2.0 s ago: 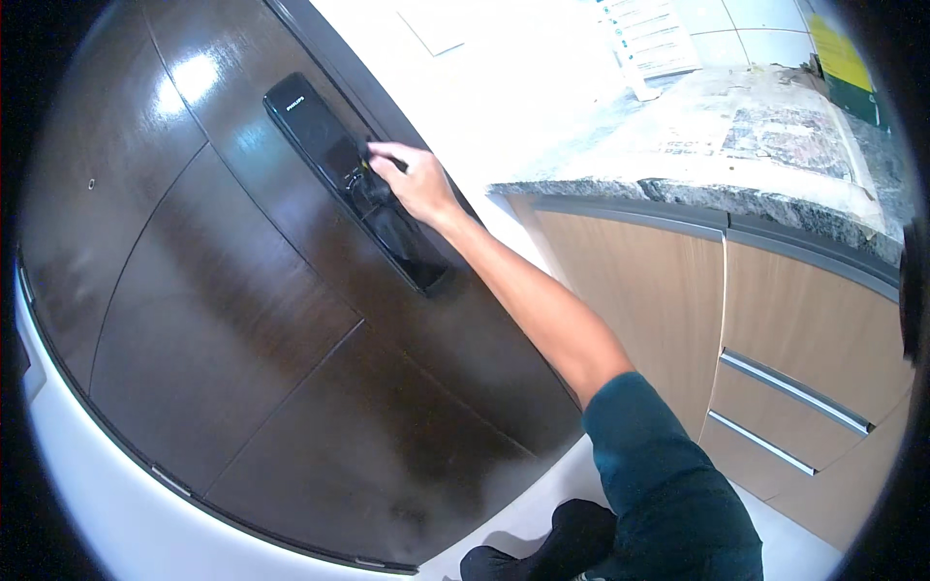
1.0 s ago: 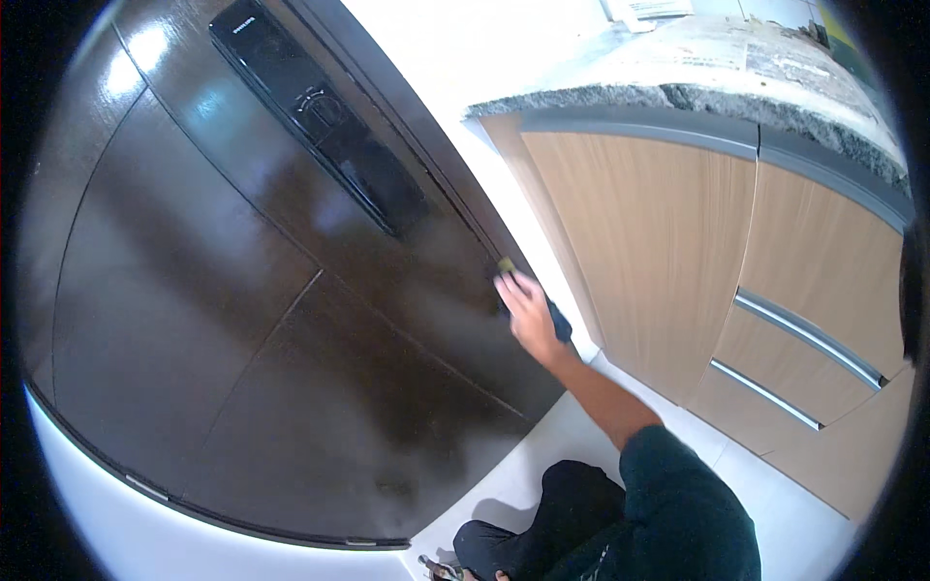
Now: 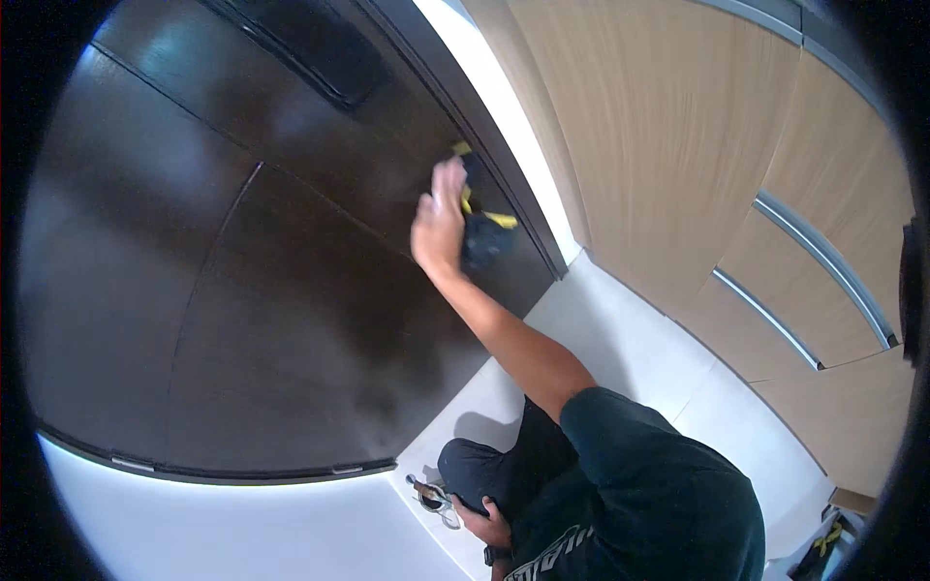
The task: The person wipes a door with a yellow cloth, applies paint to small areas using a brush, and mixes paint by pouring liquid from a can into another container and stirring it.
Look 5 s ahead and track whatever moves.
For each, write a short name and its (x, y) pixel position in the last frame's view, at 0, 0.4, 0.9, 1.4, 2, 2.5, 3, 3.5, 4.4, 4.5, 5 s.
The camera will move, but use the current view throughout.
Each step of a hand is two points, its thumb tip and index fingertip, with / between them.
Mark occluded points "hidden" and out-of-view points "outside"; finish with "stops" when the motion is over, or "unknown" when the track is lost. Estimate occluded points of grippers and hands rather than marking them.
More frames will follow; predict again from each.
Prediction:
black and yellow cloth: (480, 221) (475, 242) (518, 341) (521, 330) (522, 337) (524, 336) (526, 336) (529, 335) (552, 284) stops
left hand: (488, 501)/(453, 498) (486, 506)/(455, 503) (479, 518)/(448, 518) (479, 505)/(449, 500) stops
right hand: (431, 200)/(442, 165) (438, 236)/(452, 209) (519, 314)/(521, 317) (521, 322)/(530, 312) (526, 313)/(527, 314) (526, 313)/(528, 315) (528, 312)/(534, 316) (528, 310)/(535, 314) (562, 268)/(565, 268) stops

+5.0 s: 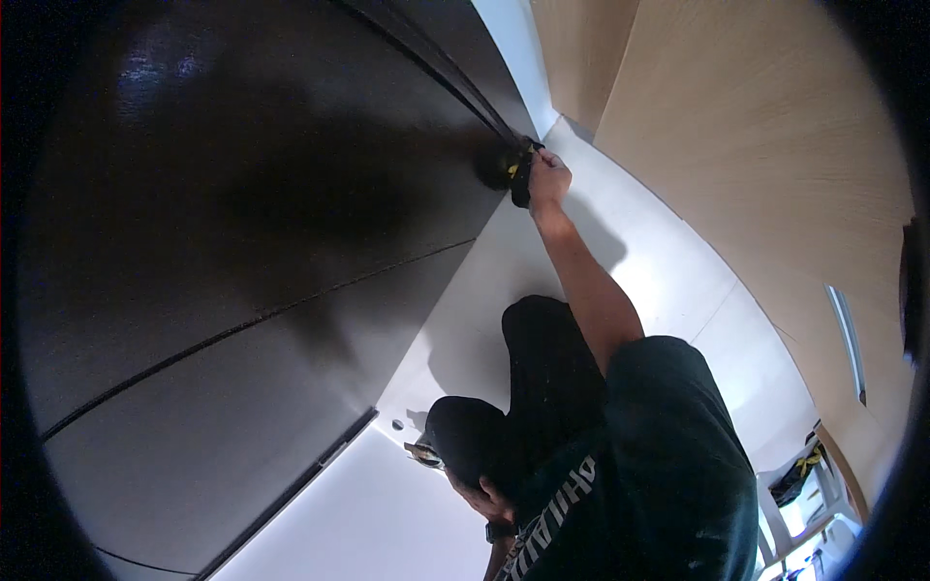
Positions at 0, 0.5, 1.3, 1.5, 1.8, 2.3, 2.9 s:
black and yellow cloth: (522, 174) (522, 170) (524, 199) (523, 197) (523, 185) (534, 188) (539, 186)

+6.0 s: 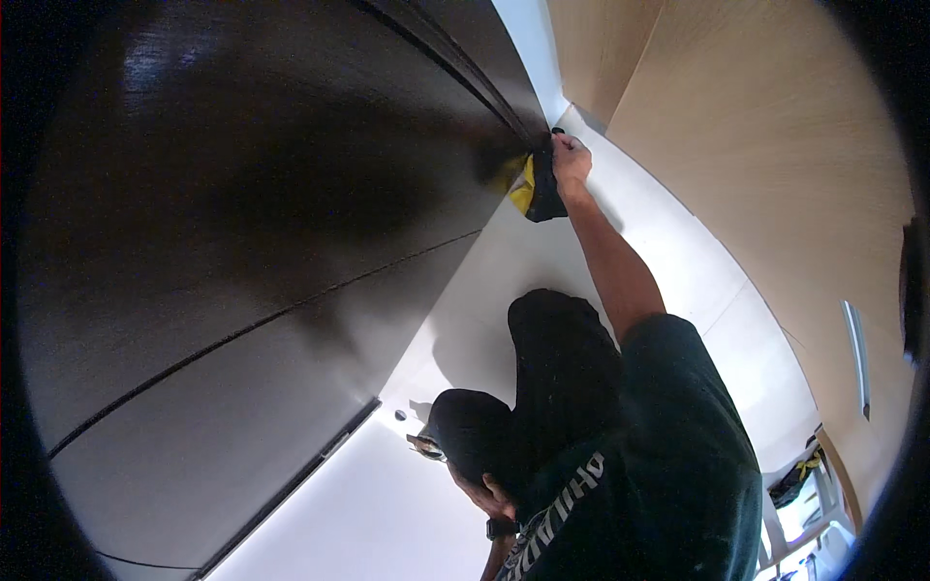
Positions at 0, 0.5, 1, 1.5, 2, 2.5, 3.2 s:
black and yellow cloth: (538, 183) (538, 183) (539, 183) (525, 138) (517, 450) (518, 510) (478, 490)
right hand: (551, 133)/(556, 135) (550, 135)/(556, 137) (550, 136)/(556, 139) (545, 120)/(543, 114) (507, 431)/(495, 404) (506, 487)/(502, 458) (507, 476)/(502, 442)

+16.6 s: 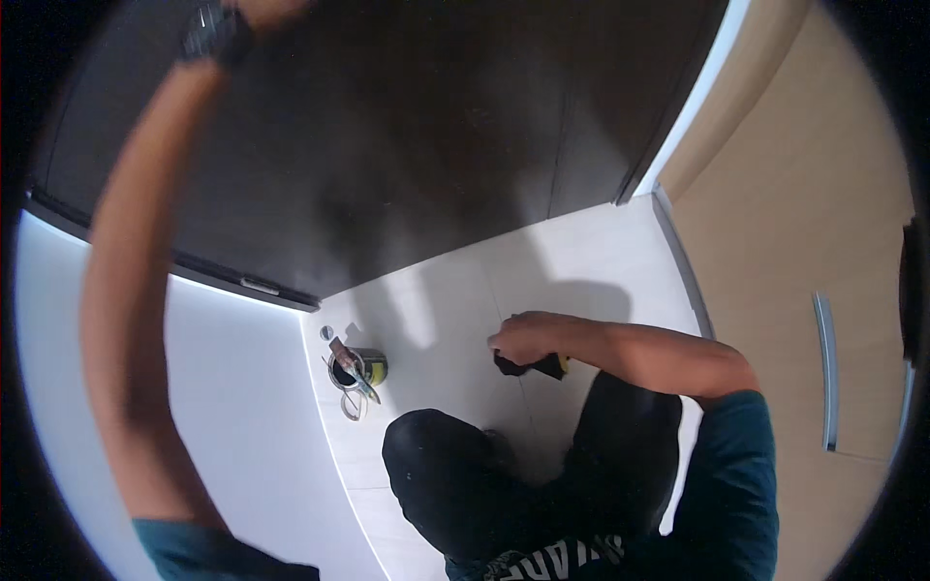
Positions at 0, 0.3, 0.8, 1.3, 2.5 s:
black and yellow cloth: (532, 363) (595, 388) (554, 406) (494, 409) (218, 48)
right hand: (512, 350)/(505, 347) (564, 368)/(557, 361) (521, 409)/(519, 399) (476, 411)/(479, 391) (273, 85)/(209, 89)

